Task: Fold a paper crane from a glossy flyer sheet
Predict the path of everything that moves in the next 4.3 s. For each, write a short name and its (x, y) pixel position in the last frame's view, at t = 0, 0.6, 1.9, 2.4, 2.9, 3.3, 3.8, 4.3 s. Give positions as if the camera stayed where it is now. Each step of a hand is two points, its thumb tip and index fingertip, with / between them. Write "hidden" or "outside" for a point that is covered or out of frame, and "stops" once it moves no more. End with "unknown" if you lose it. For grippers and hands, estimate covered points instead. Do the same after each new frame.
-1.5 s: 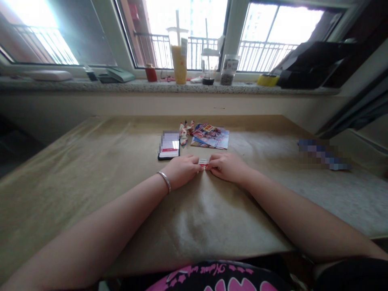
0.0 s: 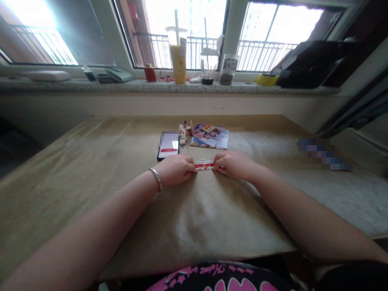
left hand: (191, 172)/(197, 175) (189, 170)/(194, 173) (200, 172)/(204, 164) (204, 181)/(202, 167) (192, 170)/(203, 164) (192, 165)/(203, 163) (198, 167)/(194, 169) (197, 167)/(195, 170)
right hand: (217, 169)/(214, 172) (218, 169)/(215, 171) (211, 167)/(206, 165) (210, 169)/(207, 166) (209, 169)/(206, 167) (206, 171)/(206, 169) (204, 171)/(205, 169) (204, 167)/(205, 169)

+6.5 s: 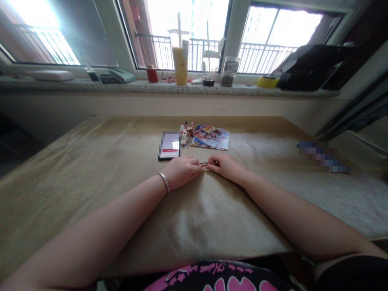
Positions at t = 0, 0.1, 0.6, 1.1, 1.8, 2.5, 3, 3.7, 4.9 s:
left hand: (202, 172)/(202, 172) (202, 171)/(202, 171) (198, 169)/(200, 170) (198, 169)/(200, 170) (197, 170)/(198, 171) (194, 172)/(198, 172) (191, 173)/(194, 175) (191, 171)/(196, 173) (189, 171)/(197, 174)
right hand: (207, 167)/(210, 168) (207, 167)/(209, 167) (208, 169)/(206, 169) (209, 169)/(207, 171) (210, 170)/(205, 171) (212, 171)/(209, 173) (217, 170)/(213, 173) (210, 172)/(208, 173) (213, 171)/(207, 174)

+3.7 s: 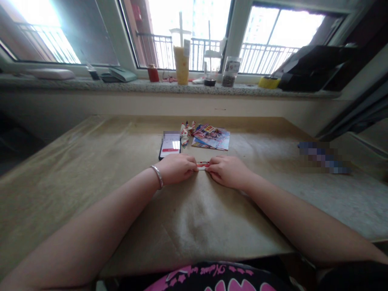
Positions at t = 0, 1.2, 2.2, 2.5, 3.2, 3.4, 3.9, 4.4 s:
left hand: (192, 171)/(197, 173) (190, 171)/(198, 174) (190, 171)/(194, 174) (193, 169)/(199, 170) (199, 170)/(203, 168) (199, 169)/(201, 169) (200, 166)/(199, 168) (198, 163)/(202, 162)
right hand: (210, 172)/(208, 173) (213, 171)/(208, 174) (216, 172)/(213, 174) (210, 171)/(209, 168) (209, 170)/(206, 169) (208, 169)/(206, 168) (207, 164)/(205, 166) (207, 162)/(205, 163)

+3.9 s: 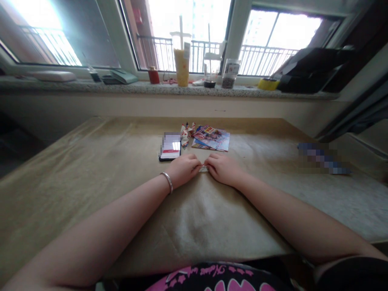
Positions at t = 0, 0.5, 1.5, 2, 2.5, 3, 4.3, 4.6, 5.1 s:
right hand: (207, 165)/(205, 167) (207, 163)/(206, 164) (208, 168)/(207, 165) (206, 169)/(207, 167) (208, 170)/(208, 169) (209, 169)/(209, 170) (213, 169)/(214, 169) (215, 169)/(215, 169) (212, 166)/(212, 167)

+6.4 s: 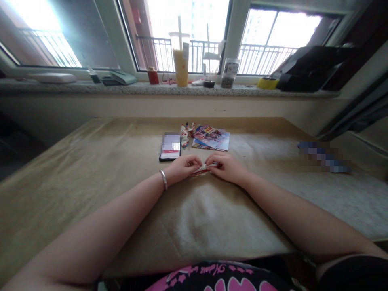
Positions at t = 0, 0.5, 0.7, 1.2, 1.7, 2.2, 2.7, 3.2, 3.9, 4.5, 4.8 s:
left hand: (200, 167)/(201, 168) (202, 169)/(206, 168) (202, 170)/(206, 168) (201, 170)/(205, 169) (201, 171)/(206, 169) stops

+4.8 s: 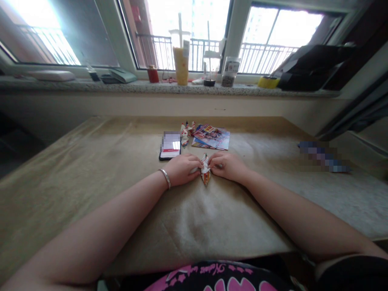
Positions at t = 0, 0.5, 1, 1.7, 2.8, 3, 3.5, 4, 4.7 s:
left hand: (200, 173)/(203, 170) (200, 170)/(199, 171) (200, 167)/(199, 169) (200, 167)/(198, 168) (201, 165)/(196, 166) (200, 168)/(201, 164) (200, 168)/(207, 166) stops

